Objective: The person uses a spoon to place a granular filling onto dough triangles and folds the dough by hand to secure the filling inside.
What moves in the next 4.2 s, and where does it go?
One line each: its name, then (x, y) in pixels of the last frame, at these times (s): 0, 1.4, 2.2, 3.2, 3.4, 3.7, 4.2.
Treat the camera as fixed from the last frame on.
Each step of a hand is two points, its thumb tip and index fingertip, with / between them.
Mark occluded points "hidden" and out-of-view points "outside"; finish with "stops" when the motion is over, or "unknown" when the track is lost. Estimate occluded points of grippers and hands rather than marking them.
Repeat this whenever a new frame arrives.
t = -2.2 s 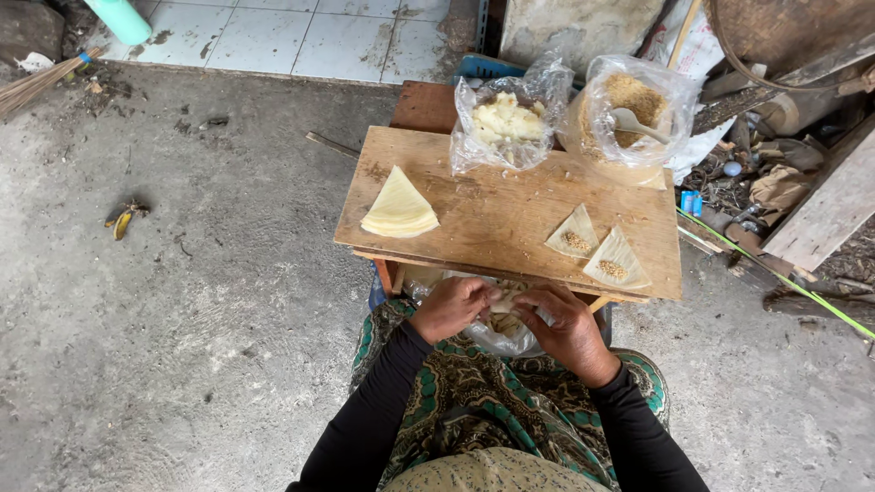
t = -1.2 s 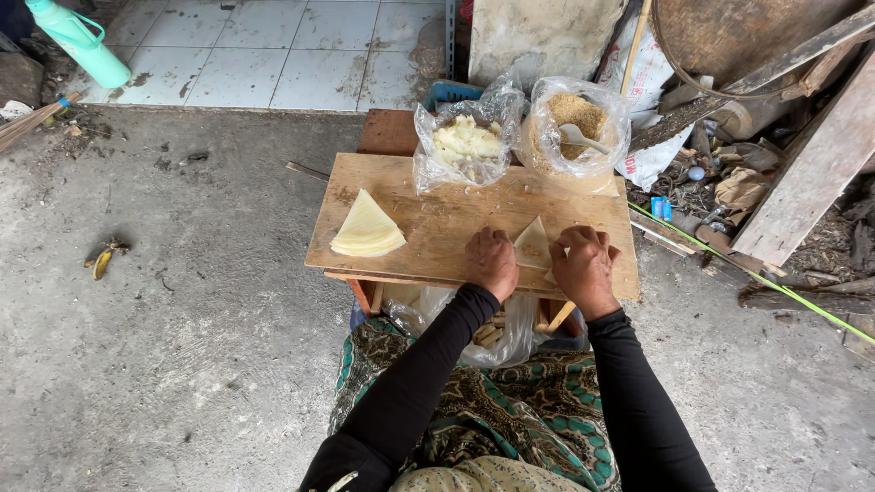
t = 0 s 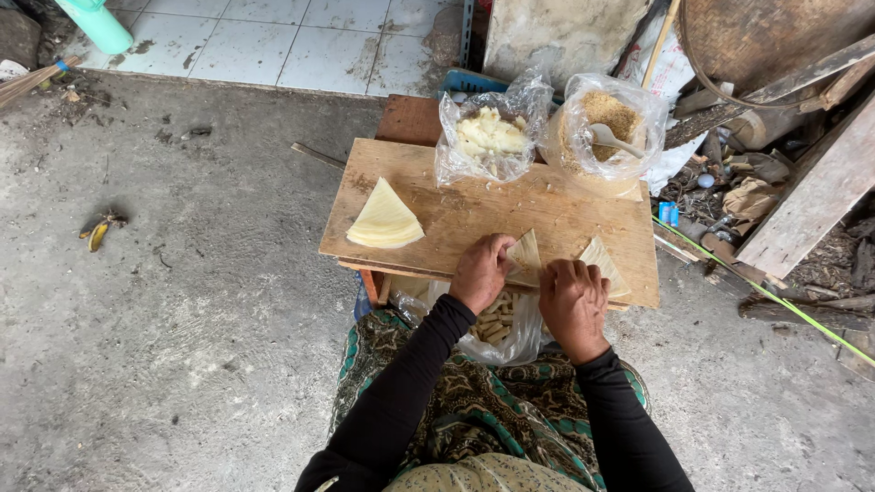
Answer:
left hand: (507, 260)/(508, 244) (512, 267)/(513, 252) (521, 271)/(513, 265) (509, 273)/(509, 265) (506, 278)/(506, 268) (514, 278)/(514, 269) (520, 295)/(518, 279)
right hand: (544, 270)/(552, 275) (528, 280)/(529, 273) (534, 268)/(536, 263) (532, 268)/(529, 272) (527, 284)/(527, 278) (527, 271)/(532, 266) (513, 183)/(494, 167)

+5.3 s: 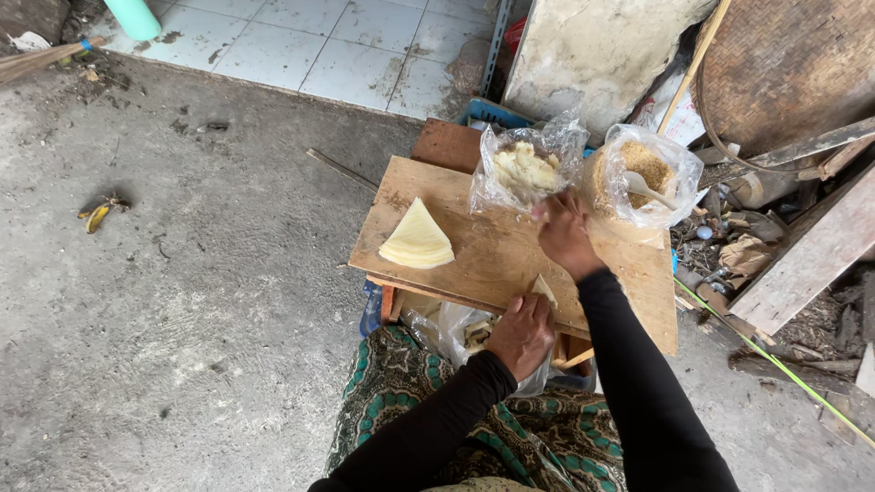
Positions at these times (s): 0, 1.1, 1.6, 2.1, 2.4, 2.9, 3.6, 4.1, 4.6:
filled dough triangle: (543, 294) (541, 290) (548, 294) (543, 296) (543, 299) (542, 294) (535, 276) hidden hidden
filled dough triangle: (636, 311) (636, 311) (636, 311) (636, 311) (636, 311) (636, 311) (636, 311) (612, 297) (618, 303)
left hand: (540, 331)/(534, 319) (539, 315)/(530, 313) (530, 293)/(535, 291) (528, 287)/(528, 285) (530, 287)/(535, 284) (525, 303)/(530, 278) (487, 299)/(488, 288) (525, 304)/(520, 302) (579, 301)/(571, 301)
right hand: (559, 227)/(536, 218) (577, 320)/(553, 288) (567, 321)/(560, 298) (548, 310)/(555, 284) (546, 315)/(556, 289) (541, 312)/(560, 274) (539, 284)/(543, 283) (608, 307)/(613, 301) (621, 316)/(628, 318)

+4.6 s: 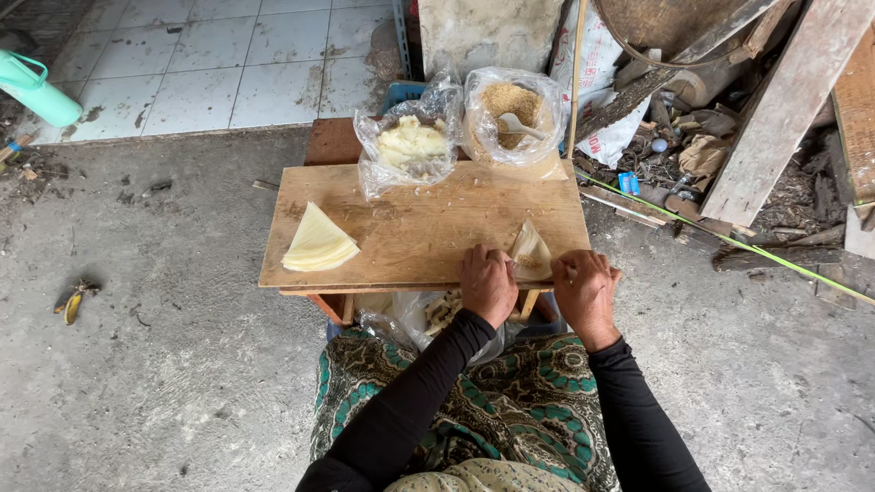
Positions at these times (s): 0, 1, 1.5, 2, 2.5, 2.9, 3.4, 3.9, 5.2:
left hand: (510, 262)/(504, 264) (513, 264)/(514, 241) (512, 268)/(520, 259) (509, 274)/(517, 265) (514, 262)/(512, 250) (506, 269)/(507, 255) (504, 268)/(504, 271) (502, 268)/(503, 260) (510, 269)/(509, 244)
right hand: (554, 264)/(562, 264) (542, 272)/(539, 262) (539, 287)/(534, 267) (540, 273)/(536, 266) (535, 260)/(533, 252) (532, 269)/(532, 255) (530, 265)/(530, 261) (528, 272)/(527, 264) (520, 273)/(528, 243)

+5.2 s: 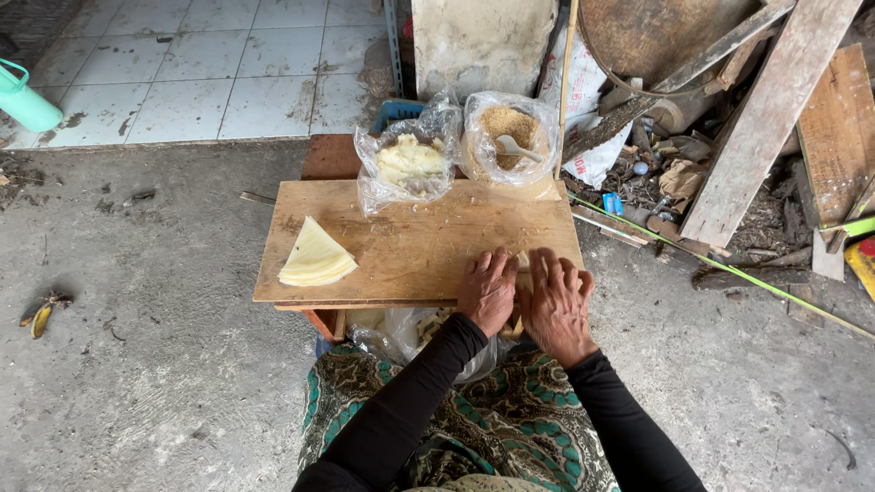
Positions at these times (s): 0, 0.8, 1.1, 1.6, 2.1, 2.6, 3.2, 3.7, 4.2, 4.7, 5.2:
filled dough triangle: (522, 271) (521, 246) hidden hidden hidden hidden hidden hidden hidden hidden hidden
thin triangular dough wrapper: hidden hidden hidden hidden (341, 230) (355, 356) (383, 380) (410, 254) stops
thin triangular dough wrapper: hidden hidden hidden hidden hidden hidden hidden (403, 391) (395, 373) (430, 343) (402, 371)
left hand: (510, 282)/(509, 257) (481, 287)/(482, 275) (403, 359)/(401, 353) (404, 388)/(405, 385) (404, 383)/(405, 383) (370, 372)/(382, 352) (387, 373)/(405, 365) (390, 380)/(400, 374) (388, 382)/(395, 374) (369, 376)/(378, 372) (401, 376)/(407, 367)
right hand: (521, 287)/(530, 258) (523, 257)/(531, 246) (475, 350)/(489, 347) (374, 272)/(370, 258) (376, 232)/(375, 234) (393, 359)/(390, 350) (402, 369)/(403, 361) (440, 255)/(438, 251) (400, 380)/(404, 358) (447, 331)/(437, 333) (411, 367)/(403, 355)

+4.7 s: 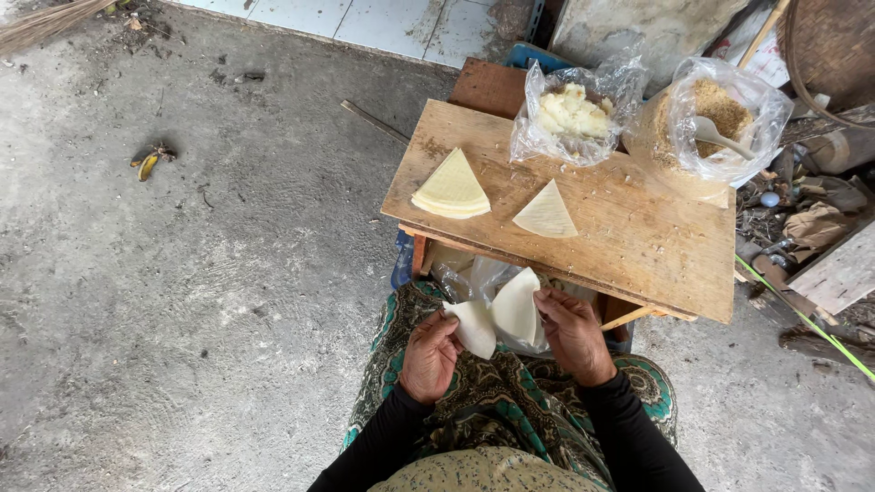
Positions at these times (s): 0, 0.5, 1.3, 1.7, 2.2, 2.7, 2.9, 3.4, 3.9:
thin triangular dough wrapper: (517, 306) (486, 325) (482, 328) (507, 321) (601, 225) (595, 253) stops
thin triangular dough wrapper: hidden hidden hidden (480, 338) (470, 335) (490, 338) (520, 340) (634, 287) (651, 249)
thin triangular dough wrapper: (472, 328) (474, 321) (469, 323) (458, 316) (448, 320) (471, 322) (491, 325) (490, 341) (490, 345)
left hand: (451, 320)/(460, 318) (483, 329)/(489, 323) (477, 330)/(485, 329) (459, 326)/(468, 316) (449, 326)/(457, 317) (476, 333)/(480, 321) (495, 334)/(503, 320) (483, 334)/(488, 320) (487, 342)/(487, 325)
right hand: (538, 300)/(525, 299) (497, 325)/(491, 310) (494, 333)/(489, 324) (528, 310)/(522, 307) (629, 239)/(621, 238) (569, 303)/(566, 281) (534, 331)/(527, 320) (637, 281)/(637, 275) (662, 239)/(655, 223)

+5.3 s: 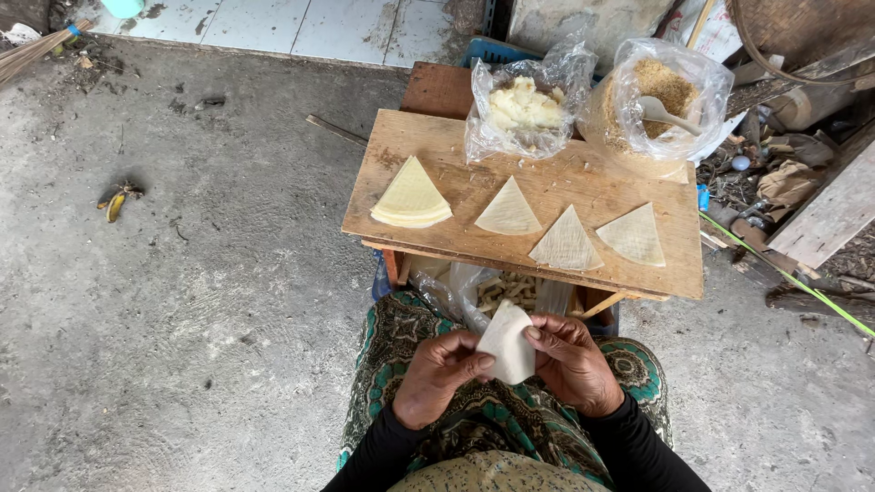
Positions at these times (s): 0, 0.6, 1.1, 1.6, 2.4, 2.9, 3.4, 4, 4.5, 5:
thin triangular dough wrapper: (507, 344) (545, 191) (517, 207) stops
left hand: (485, 360)/(490, 350) (441, 348)/(445, 350) (422, 339)/(429, 342) (421, 336)/(428, 340) (420, 336)/(427, 338) (419, 336)/(426, 341) stops
right hand: (533, 331)/(519, 325) (554, 213)/(540, 199) (542, 168)/(523, 147) (531, 153)/(513, 136) (567, 193)/(558, 167) (566, 194)/(556, 166) (558, 202)/(537, 184) (537, 218)/(508, 206) (515, 220)/(505, 204) (602, 179)/(586, 162)

